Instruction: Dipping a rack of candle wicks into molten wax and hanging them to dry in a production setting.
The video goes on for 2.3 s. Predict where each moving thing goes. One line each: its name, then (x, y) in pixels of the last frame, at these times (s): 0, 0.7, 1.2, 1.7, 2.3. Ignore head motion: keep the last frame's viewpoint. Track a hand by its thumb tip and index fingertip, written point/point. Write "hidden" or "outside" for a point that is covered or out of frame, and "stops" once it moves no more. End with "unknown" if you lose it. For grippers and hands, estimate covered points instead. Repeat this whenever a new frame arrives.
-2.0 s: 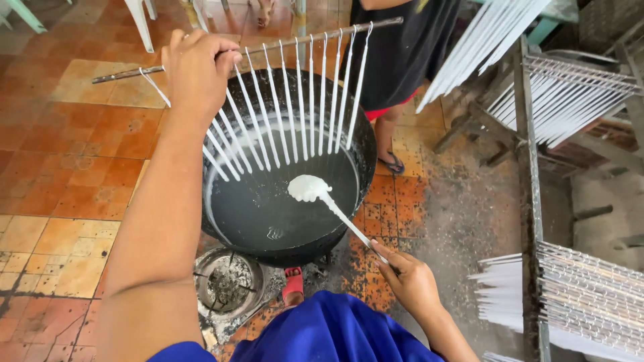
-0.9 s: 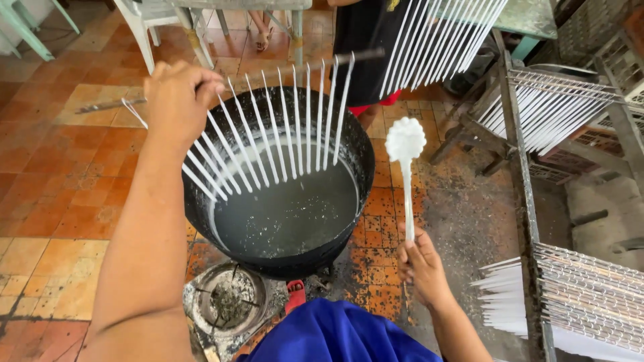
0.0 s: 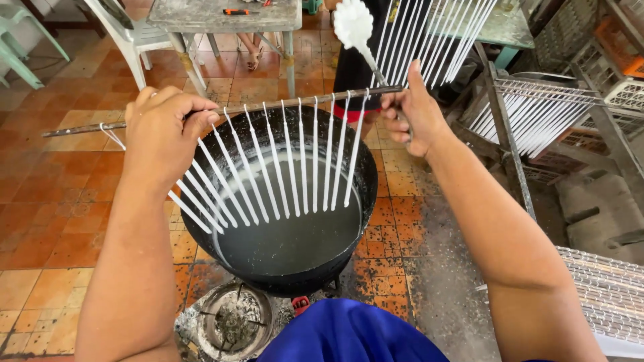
wooden rod with hanging white candles: (254, 146) (268, 149) (279, 147) (285, 147) (285, 162)
wax-coated ladle: (369, 58) (378, 44) (402, 54) (422, 60) (419, 71)
left hand: (216, 112)/(214, 112) (231, 135)/(200, 84) (240, 336)/(238, 339) unknown
right hand: (422, 65)/(387, 108) (398, 78)/(399, 106) (417, 77)/(417, 101) (431, 69)/(434, 95) (431, 84)/(431, 108)

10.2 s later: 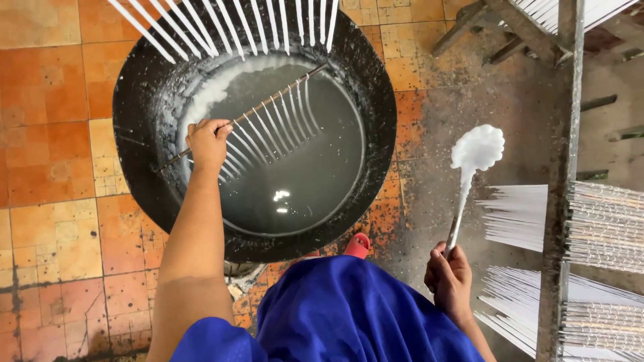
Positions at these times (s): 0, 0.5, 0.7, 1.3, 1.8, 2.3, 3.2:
wooden rod with hanging white candles: (257, 129) (255, 122) (255, 123) (248, 119) (272, 158) (306, 185) (288, 191)
wax-coated ladle: (466, 184) (468, 188) (471, 188) (506, 185) (510, 184) (517, 186) (498, 181)
left hand: (228, 126)/(230, 124) (237, 125)/(238, 125) (237, 125)/(239, 124) (212, 114)/(212, 110) (223, 118)/(219, 112) (254, 140)/(243, 136) (225, 145)/(214, 135)
right hand: (435, 252)/(438, 254) (432, 252)/(435, 255) (435, 251)/(437, 255) (461, 249)/(464, 252) (469, 255)/(472, 257) (474, 256)/(478, 259) (462, 251)/(465, 253)

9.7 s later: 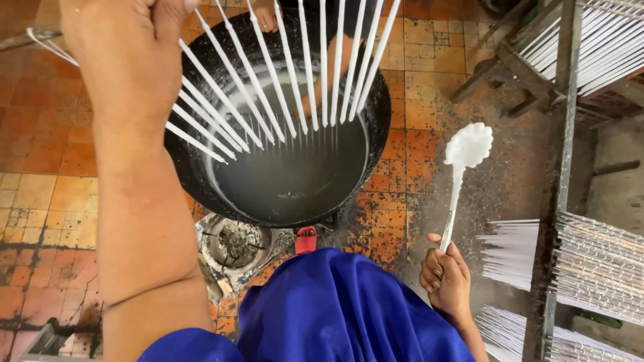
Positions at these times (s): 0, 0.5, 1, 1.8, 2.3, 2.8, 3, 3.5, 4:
wooden rod with hanging white candles: (252, 70) (268, 106) (289, 136) (294, 128) (290, 118) (275, 84) (261, 76) (261, 95) (274, 108)
wax-coated ladle: (457, 181) (472, 181) (452, 174) (442, 172) (454, 172) (469, 174) (467, 177) (475, 192) (471, 196)
left hand: outside/(173, 23) (239, 75)/(237, 69) (265, 131)/(266, 130) (278, 127)/(278, 128) (271, 113)/(272, 114) (240, 49)/(240, 49) (225, 17)/(221, 15) (192, 10)/(194, 30) (204, 28)/(201, 42)
right hand: (438, 252)/(429, 237) (441, 249)/(440, 244) (422, 242)/(424, 240) (402, 234)/(407, 233) (411, 237)/(416, 236) (429, 245)/(433, 244) (431, 251)/(434, 249) (444, 265)/(447, 265) (446, 271)/(449, 268)

